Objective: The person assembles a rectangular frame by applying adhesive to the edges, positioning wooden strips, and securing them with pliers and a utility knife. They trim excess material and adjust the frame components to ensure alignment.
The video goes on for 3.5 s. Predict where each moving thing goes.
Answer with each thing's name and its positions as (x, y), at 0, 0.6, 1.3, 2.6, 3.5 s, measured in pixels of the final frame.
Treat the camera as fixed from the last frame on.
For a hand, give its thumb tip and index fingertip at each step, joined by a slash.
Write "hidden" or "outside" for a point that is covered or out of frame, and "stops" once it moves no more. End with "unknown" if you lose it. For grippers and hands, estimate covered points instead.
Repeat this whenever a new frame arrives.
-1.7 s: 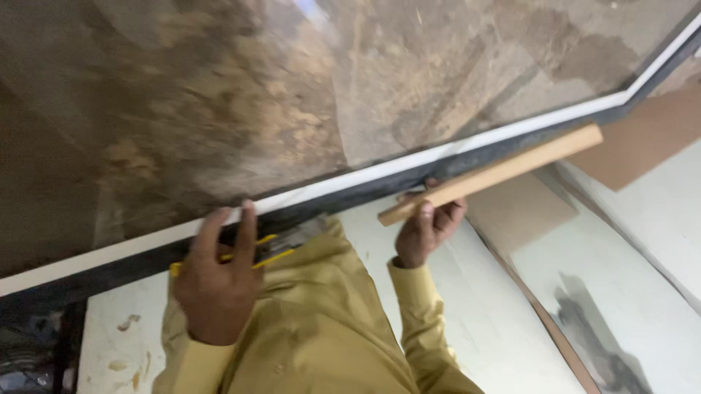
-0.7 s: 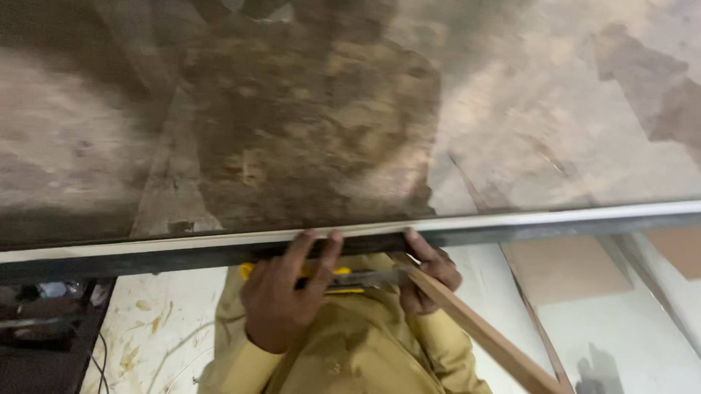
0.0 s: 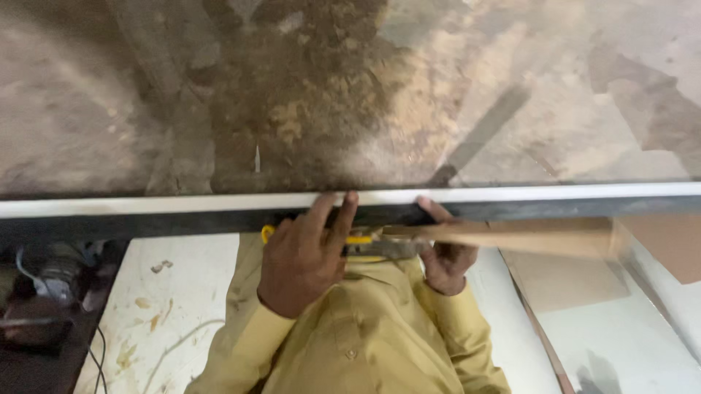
wooden strip: (498, 235) (367, 6) (403, 4) (396, 42) (396, 42)
yellow utility knife: (345, 242) (337, 130) (344, 107) stops
left hand: (332, 238)/(352, 195) (343, 134)/(304, 86) (348, 110)/(300, 59) (348, 106)/(291, 59) (347, 103)/(290, 58)
right hand: (421, 235)/(438, 220) (386, 81)/(403, 64) (381, 91)/(408, 49) (377, 105)/(395, 51) (382, 110)/(401, 43)

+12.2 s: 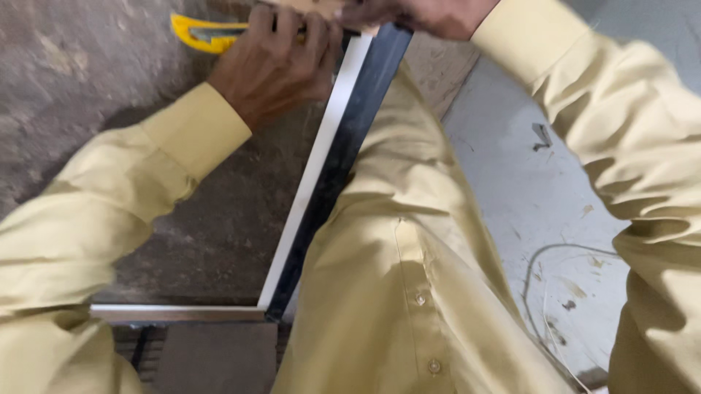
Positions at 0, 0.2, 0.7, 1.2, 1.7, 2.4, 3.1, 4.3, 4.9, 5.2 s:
yellow utility knife: (246, 36) (234, 33) (265, 40) (268, 43) (270, 36) (211, 20) (255, 26) (210, 18) (257, 27) (257, 29)
left hand: (312, 34)/(302, 17) (303, 32)/(295, 13) (318, 52)/(321, 29) (318, 47)/(325, 20) (323, 44)/(319, 19) (283, 38)/(285, 10) (311, 42)/(318, 15) (282, 37)/(284, 5) (311, 43)/(317, 13) (310, 42)/(315, 18)

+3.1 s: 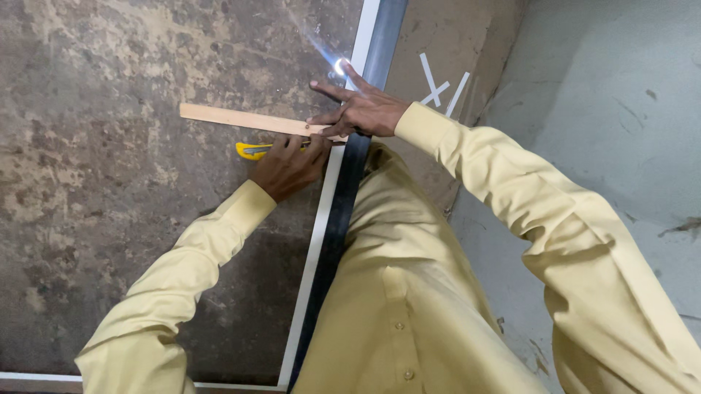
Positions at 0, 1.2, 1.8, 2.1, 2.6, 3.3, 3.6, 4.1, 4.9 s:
yellow utility knife: (279, 149) (251, 148) (280, 149) (281, 151) (281, 150) (284, 146) (285, 145) (277, 148) (282, 150)
left hand: (317, 154)/(320, 138) (297, 153)/(297, 135) (317, 155)/(319, 137) (317, 154)/(319, 140) (316, 155)/(320, 136) (321, 152)/(318, 142) (320, 153)/(313, 146) (314, 152)/(311, 141) (320, 154)/(320, 138)

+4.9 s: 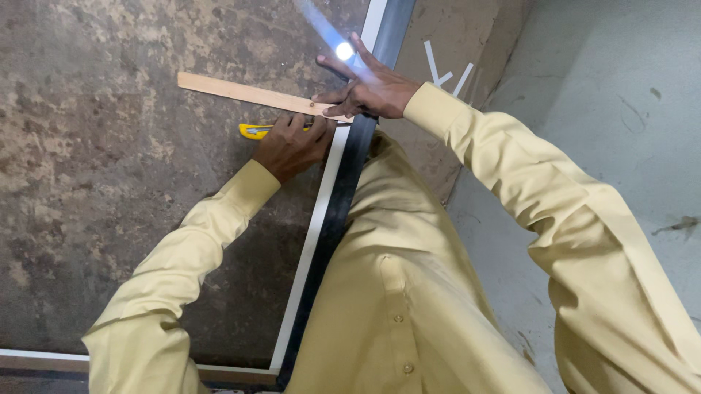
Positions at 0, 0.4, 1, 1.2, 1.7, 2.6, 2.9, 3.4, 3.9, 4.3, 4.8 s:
yellow utility knife: (283, 130) (284, 126) (272, 130) (281, 128) (283, 129) (266, 117) (275, 127) (282, 127) (290, 119) (274, 118) (275, 162)
left hand: (322, 136)/(322, 120) (325, 132)/(321, 123) (314, 133)/(313, 121) (324, 138)/(325, 123) (323, 137)/(325, 119) (311, 129)/(305, 121) (317, 134)/(317, 118) (323, 136)/(325, 121) (330, 128)/(320, 124) (319, 132)/(311, 123) (302, 145)/(295, 124)
right hand: (351, 112)/(331, 122) (351, 112)/(344, 123) (352, 107)/(335, 117) (355, 111)/(338, 122) (355, 112)/(333, 122) (349, 111)/(330, 118) (347, 110)/(327, 115) (353, 110)/(335, 120) (359, 110)/(352, 119) (351, 112)/(336, 114) (342, 122)/(325, 104)

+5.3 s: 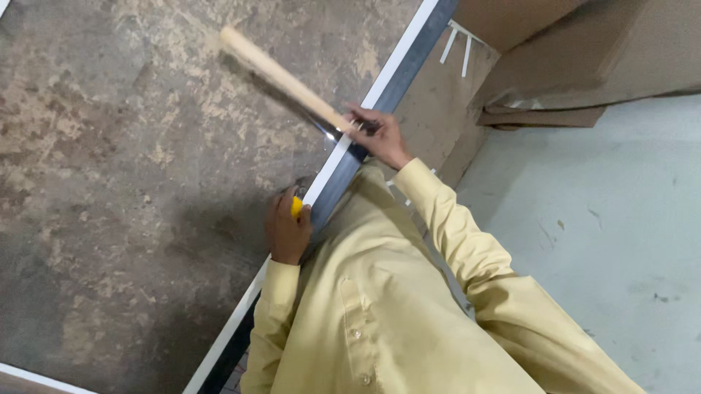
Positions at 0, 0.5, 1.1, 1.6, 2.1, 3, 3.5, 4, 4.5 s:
wooden strip: (290, 84) outside outside stops
yellow utility knife: (296, 205) (394, 89) outside outside outside stops
short white edging strip: hidden hidden hidden hidden (364, 109) (357, 123) (347, 122) stops
left hand: (307, 206)/(297, 187) (376, 112)/(367, 105) (376, 77)/(345, 61) (305, 190)/(284, 181) (326, 197)/(302, 190) (330, 206)/(320, 198) (326, 205)/(316, 197) (316, 201)/(304, 190) (276, 237)/(258, 231)
right hand: (350, 127)/(349, 102) outside (429, 6)/outside outside (342, 167)/(324, 155) (323, 182)/(317, 176) (307, 169)/(307, 163) (313, 169)/(303, 163) (322, 168)/(313, 171)

